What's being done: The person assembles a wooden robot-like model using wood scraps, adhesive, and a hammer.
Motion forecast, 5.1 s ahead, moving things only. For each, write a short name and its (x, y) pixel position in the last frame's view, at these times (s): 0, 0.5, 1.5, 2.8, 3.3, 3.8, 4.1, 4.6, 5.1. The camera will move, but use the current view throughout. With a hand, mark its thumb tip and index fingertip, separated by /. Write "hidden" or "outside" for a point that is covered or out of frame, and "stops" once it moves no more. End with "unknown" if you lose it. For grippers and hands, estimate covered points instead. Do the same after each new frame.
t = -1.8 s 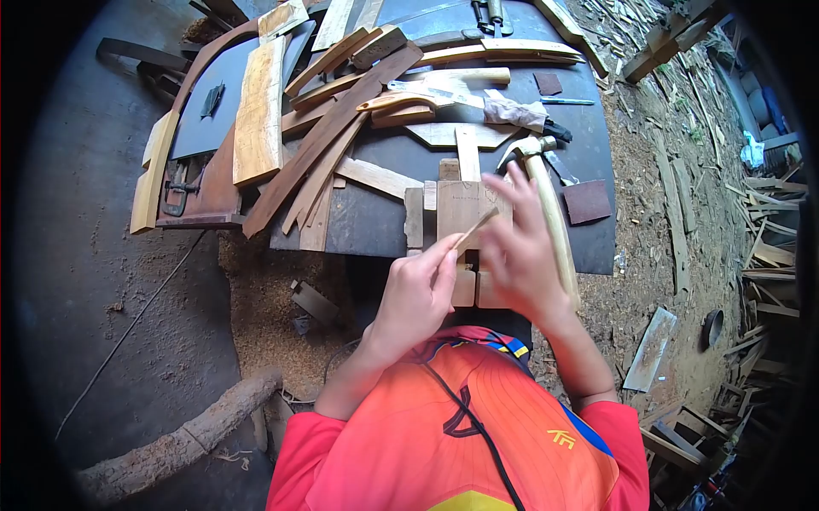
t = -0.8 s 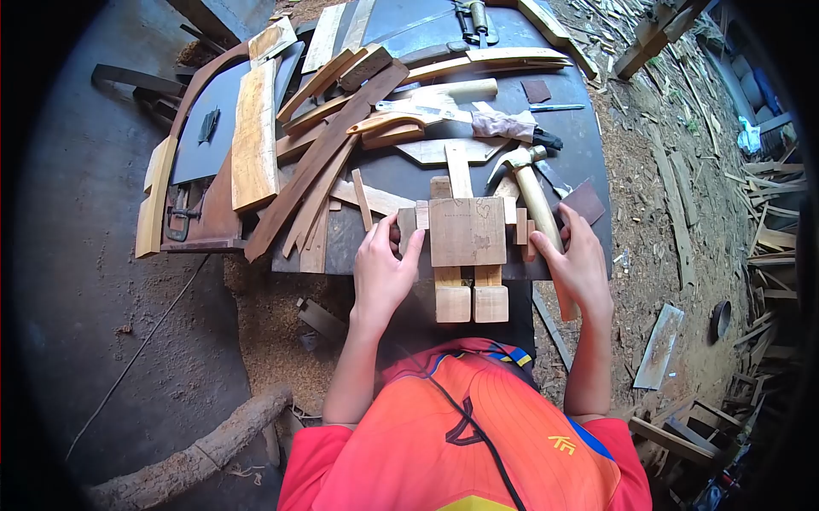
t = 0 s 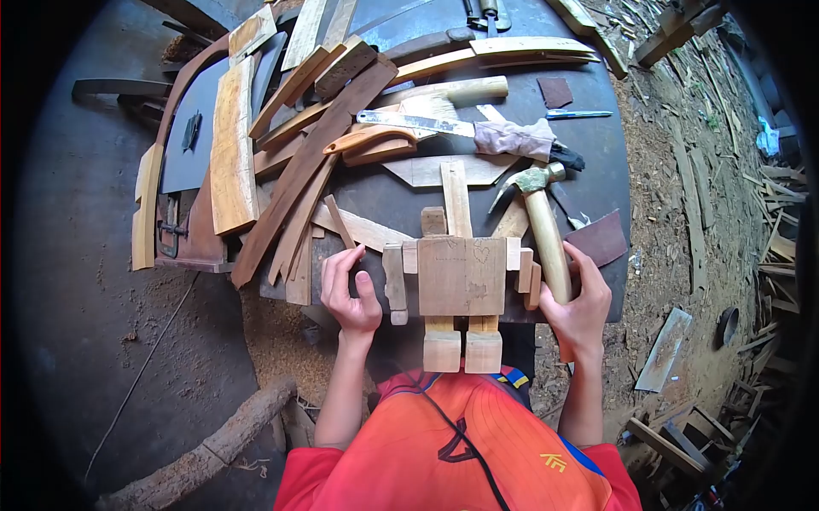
thin wooden strip: (340, 222) (331, 224) (313, 241) stops
claw hammer with wooden handle: (546, 240) (569, 236) (600, 248) (594, 246) stops
dark red sandpaper square: (599, 239) (608, 242) hidden (615, 253) stops
left hand: (365, 267)/(361, 248) (351, 259)/(350, 247) (395, 294)/(385, 283) (376, 322)/(374, 285) (381, 309)/(371, 280) (377, 276)/(373, 257) (370, 286)/(363, 257) (255, 269)/(247, 257) (278, 260)/(268, 250)
right hand: (550, 288)/(566, 247) (559, 272)/(579, 241) (603, 260)/(612, 242) (528, 309)/(542, 278) (528, 307)/(542, 277) (528, 301)/(542, 279) (526, 305)/(541, 279) (605, 274)/(624, 244) (619, 264)/(619, 244)

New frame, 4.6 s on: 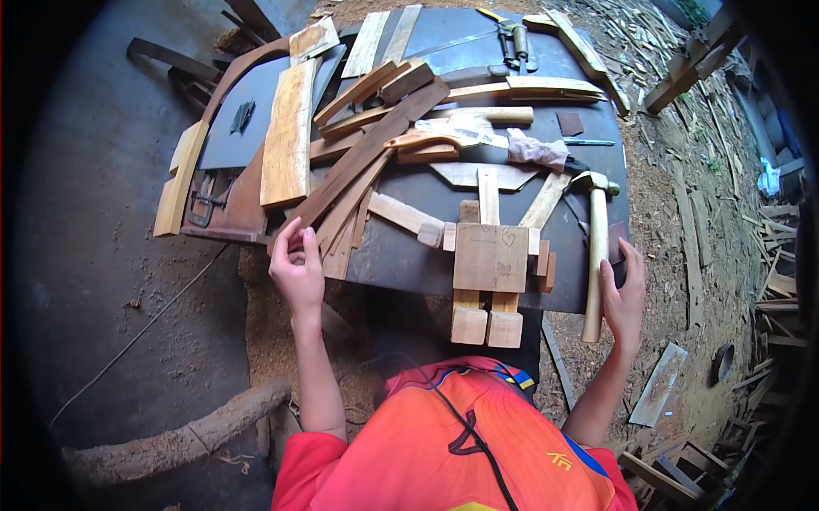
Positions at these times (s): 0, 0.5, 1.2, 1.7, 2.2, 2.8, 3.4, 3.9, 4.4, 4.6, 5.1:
thin wooden strip: (362, 217) (362, 217) (358, 215) (367, 210) (431, 214) (432, 203) (434, 202) (435, 209) (433, 206) (443, 209) (440, 205)
left hand: (307, 230)/(300, 220) (332, 224)/(324, 214) (359, 235)/(347, 232) (357, 236)/(362, 233) (413, 245)/(411, 234) (422, 235)/(419, 219) (420, 233)/(419, 219) (414, 243)/(413, 226) (413, 243)/(410, 222) (417, 244)/(421, 227) (418, 242)/(428, 225)

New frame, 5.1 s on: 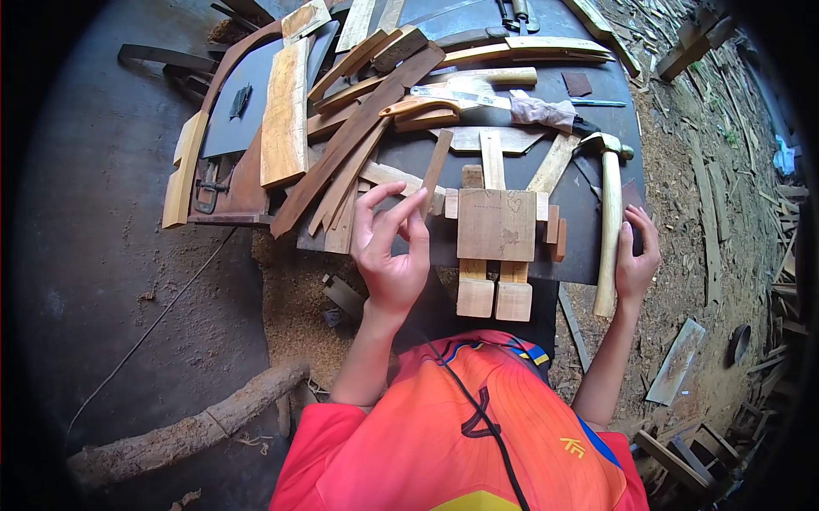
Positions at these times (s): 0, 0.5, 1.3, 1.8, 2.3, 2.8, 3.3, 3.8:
left hand: (412, 210)/(421, 190) (417, 213)/(424, 192) (417, 217)/(427, 190) (416, 205)/(427, 180) (414, 198)/(424, 176) stops
right hand: (628, 225)/(628, 213) (626, 225)/(628, 214) (537, 169)/(540, 159) (523, 158)/(537, 151) (524, 156)/(539, 146) (536, 151)/(536, 150) (541, 149)/(542, 147) (542, 155)/(537, 150)

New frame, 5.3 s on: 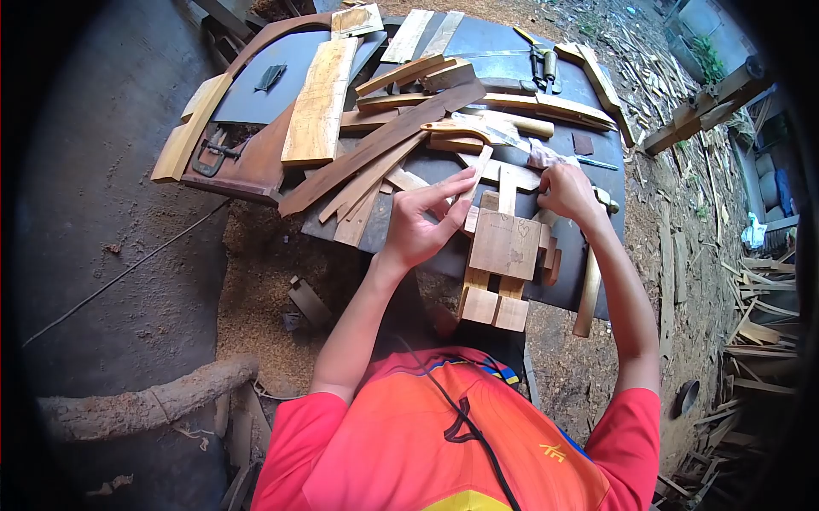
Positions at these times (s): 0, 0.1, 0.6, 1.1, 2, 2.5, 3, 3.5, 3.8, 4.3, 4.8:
claw hammer with wooden handle: (592, 266) (592, 266) (592, 266) (592, 266) (592, 266) (592, 266) (592, 266) (592, 266) (592, 266) (600, 241) (611, 217)
left hand: (463, 204)/(471, 183) (463, 204)/(472, 183) (465, 202)/(473, 181) (466, 200)/(473, 181) (466, 202)/(457, 181) (467, 200)/(465, 187) (469, 198)/(465, 190) (468, 198)/(469, 192) (466, 199)/(465, 198) stops
right hand: (546, 198)/(547, 193) (546, 199)/(546, 194) (547, 198)/(545, 191) (543, 193)/(546, 187) (476, 196)/(468, 180) (477, 195)/(470, 180) (476, 194)/(469, 182) (482, 197)/(475, 174) (587, 222)/(599, 202) (588, 268)/(606, 251) (602, 289)/(587, 250)

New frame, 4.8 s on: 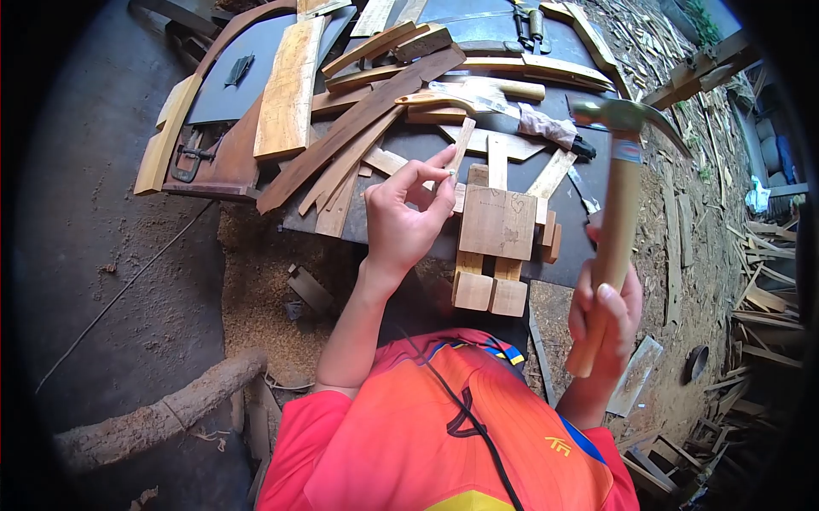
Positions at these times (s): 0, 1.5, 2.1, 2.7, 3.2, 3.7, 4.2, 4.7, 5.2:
thin wooden strip: (459, 148) (454, 169) (452, 170) (457, 147) (456, 149) (456, 146) (457, 146) (457, 147) (452, 158)
claw hammer with wooden handle: (619, 211) (513, 244) (507, 245) (513, 225) (483, 184) (459, 179) (455, 178) (460, 178) (493, 240)
right hand: (607, 281)/(590, 230) (529, 341)/(528, 267) (521, 338)/(521, 267) (507, 291)/(515, 228) (491, 237)/(497, 174) (480, 238)/(481, 169) (479, 235)/(479, 170) (481, 232)/(485, 171) (521, 313)/(522, 244)

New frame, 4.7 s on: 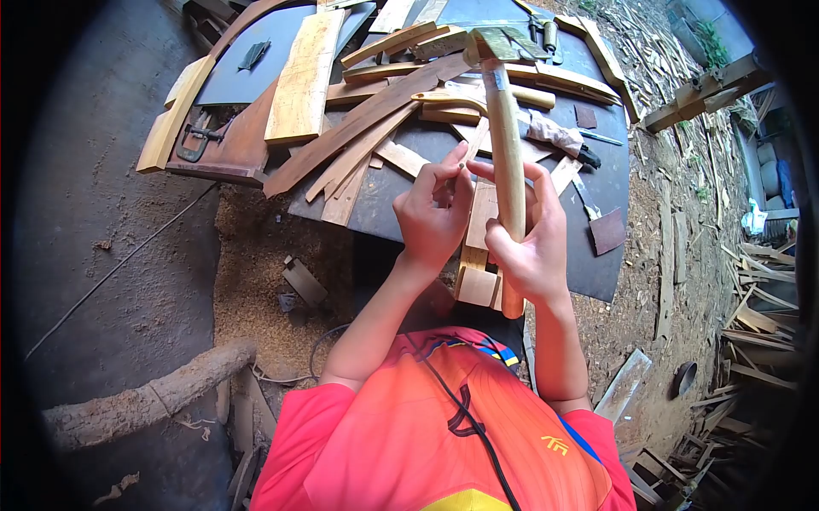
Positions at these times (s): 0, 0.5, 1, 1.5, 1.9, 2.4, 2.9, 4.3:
thin wooden strip: (475, 143) (468, 153) (468, 156) (463, 164) (460, 168) (463, 165) (465, 163) (459, 170)
claw hammer with wooden handle: (507, 153) (541, 218) (533, 228) (525, 234) (518, 241) (511, 244) (523, 236) (521, 235)
right hand: (494, 225)/(502, 166) (532, 302)/(534, 238) (525, 309)/(526, 247) (520, 316)/(515, 253) (514, 326)/(511, 260) (510, 322)/(512, 257) (517, 319)/(515, 253) (515, 307)/(515, 247)

